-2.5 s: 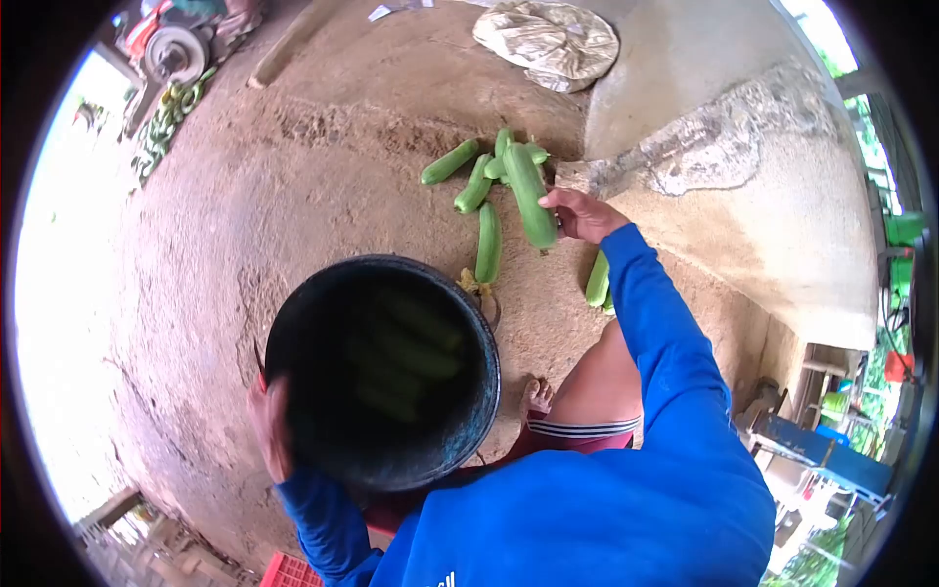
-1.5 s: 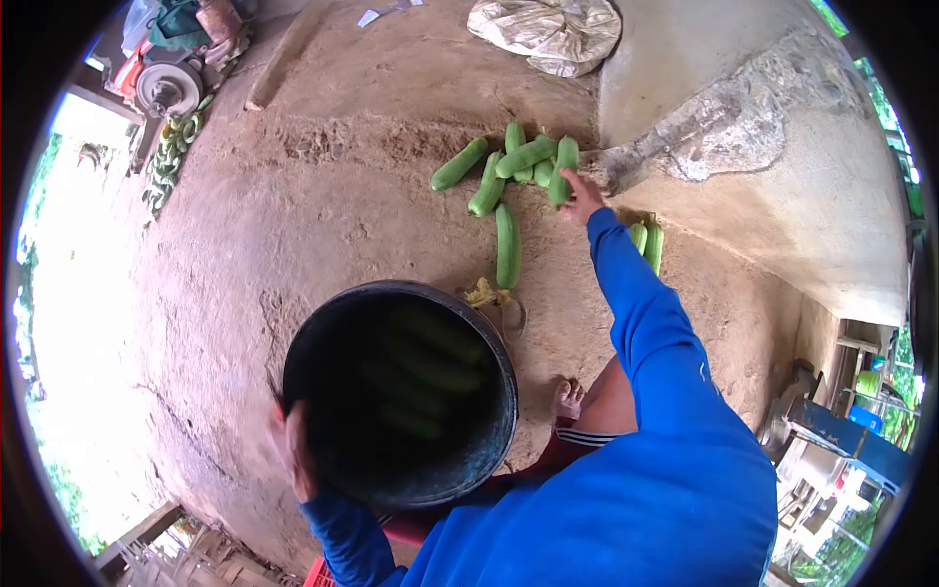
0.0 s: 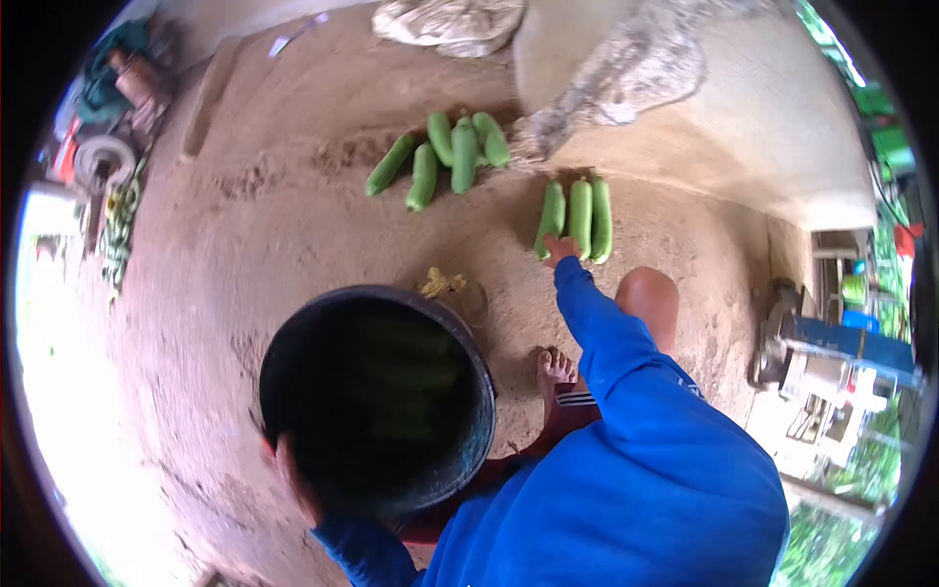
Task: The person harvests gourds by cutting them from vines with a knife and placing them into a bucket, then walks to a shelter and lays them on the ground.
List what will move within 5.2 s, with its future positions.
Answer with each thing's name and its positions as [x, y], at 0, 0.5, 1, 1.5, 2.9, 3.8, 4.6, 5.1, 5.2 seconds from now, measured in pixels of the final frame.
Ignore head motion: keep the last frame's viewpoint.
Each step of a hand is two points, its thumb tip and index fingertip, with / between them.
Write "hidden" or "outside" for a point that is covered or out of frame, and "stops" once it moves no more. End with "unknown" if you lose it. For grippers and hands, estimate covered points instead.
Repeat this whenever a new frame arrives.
black plastic bucket: [377, 401] [372, 400] [377, 396] [380, 397] [373, 400] [375, 398] [374, 400] [355, 401] [353, 401]
green gourd: hidden hidden hidden [372, 332] [444, 181] stops
long green gourd: hidden hidden hidden hidden hidden hidden [782, 256] [683, 210] [677, 211]
left hand: [283, 439]/[273, 427] [287, 432]/[293, 436] [290, 434]/[293, 430] [289, 432]/[293, 427] [288, 430]/[291, 433] [287, 432]/[291, 432] [288, 439]/[282, 428] [276, 437]/[273, 432] [276, 437]/[271, 432]
right hand: [539, 250]/[558, 238] [338, 380]/[348, 368] [407, 441]/[397, 429] [356, 338]/[335, 313] [400, 358]/[394, 339] [373, 375]/[383, 354] [737, 204]/[710, 202] [651, 221]/[648, 224] [643, 224]/[647, 224]

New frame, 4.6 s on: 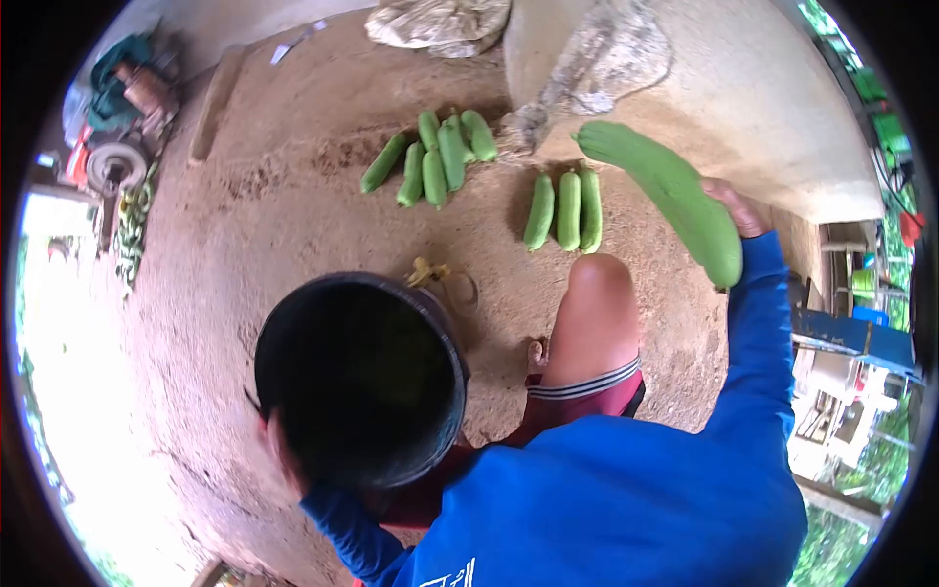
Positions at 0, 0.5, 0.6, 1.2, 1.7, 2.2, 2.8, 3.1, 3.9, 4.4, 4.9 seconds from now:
long green gourd: [671, 191] [663, 194] [657, 195] [583, 220] stops
long green gourd: hidden [658, 199] [651, 200] [629, 207] [622, 202] stops
thick green gourd: hidden hidden hidden hidden hidden hidden [458, 178] [562, 159] [562, 212] stops
right hand: [707, 180]/[684, 182] [641, 211]/[640, 214] [634, 214]/[639, 214] [606, 210]/[617, 200] [350, 397]/[361, 373] [377, 383]/[376, 356] [496, 129]/[455, 119] [564, 125]/[551, 136] [477, 216]/[496, 210] [386, 365]/[386, 354] [381, 363]/[380, 339]

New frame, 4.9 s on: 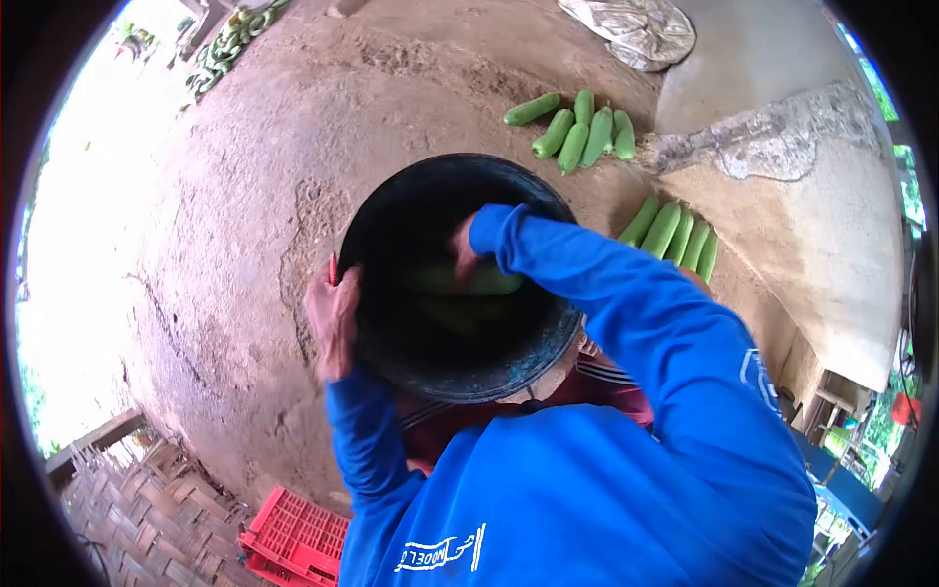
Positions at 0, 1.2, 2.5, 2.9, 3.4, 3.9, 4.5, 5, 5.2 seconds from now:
black plastic bucket: [462, 279] [411, 292] [461, 276] stops
red-handled knife: [333, 266] [291, 267] [336, 264] [337, 265] [332, 265] [330, 267] [332, 266] [337, 267] [339, 268]
long green gourd: [464, 279] [686, 256] [691, 243] stops
green gourd: hidden hidden hidden hidden [460, 293] [576, 123] [530, 126] stops
left hand: [353, 266]/[348, 274] [317, 278]/[302, 271] [357, 266]/[349, 276] [356, 270]/[348, 281] [353, 265]/[351, 268] [349, 269]/[348, 280] stops
right hand: [465, 277]/[467, 256] [683, 260]/[694, 267] [444, 311]/[451, 289] [446, 301]/[449, 279] [470, 314]/[448, 276] [572, 112]/[572, 126] [538, 93]/[545, 107] [423, 293]/[423, 269] [436, 310]/[434, 283]

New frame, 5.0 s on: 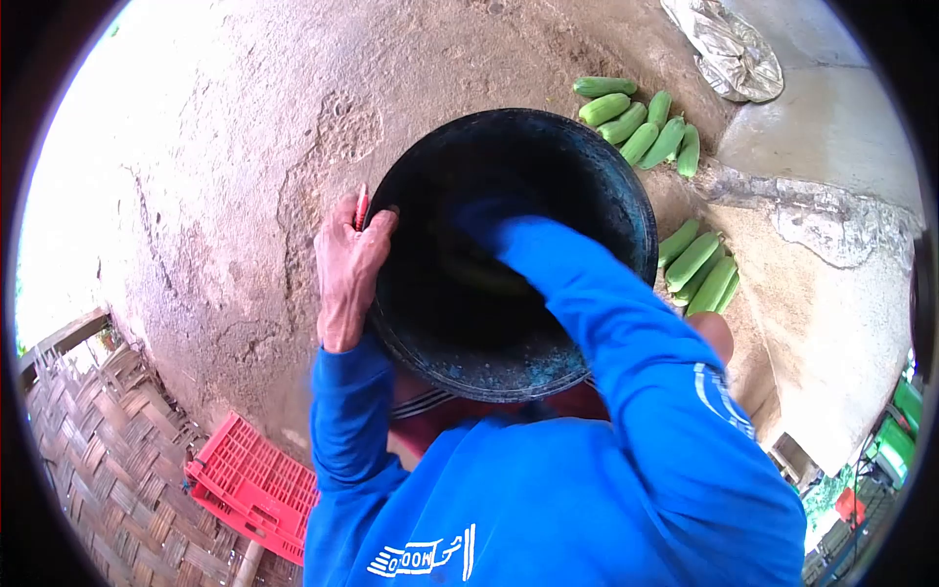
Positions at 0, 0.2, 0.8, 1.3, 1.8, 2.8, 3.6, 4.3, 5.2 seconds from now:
green gourd: hidden hidden [483, 214] [681, 110] [639, 124] stops
green gourd: hidden hidden hidden hidden hidden hidden [661, 98] [618, 105] [618, 109]
right hand: [443, 251]/[447, 223] [448, 270]/[452, 239] [466, 214]/[463, 167] [713, 131]/[684, 131] [650, 132]/[626, 149] [495, 237]/[508, 220] [715, 129]/[652, 149] [616, 110]/[603, 112] [469, 266]/[459, 242]

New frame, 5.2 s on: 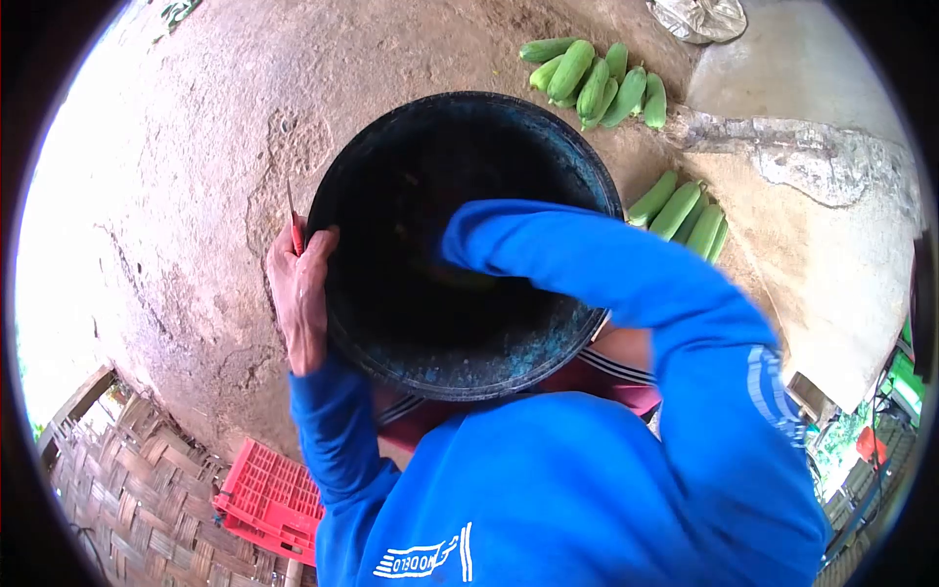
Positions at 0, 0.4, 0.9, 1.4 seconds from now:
right hand: [437, 259]/[424, 237] [448, 265]/[434, 242] [458, 255]/[443, 231] [461, 257]/[444, 230]

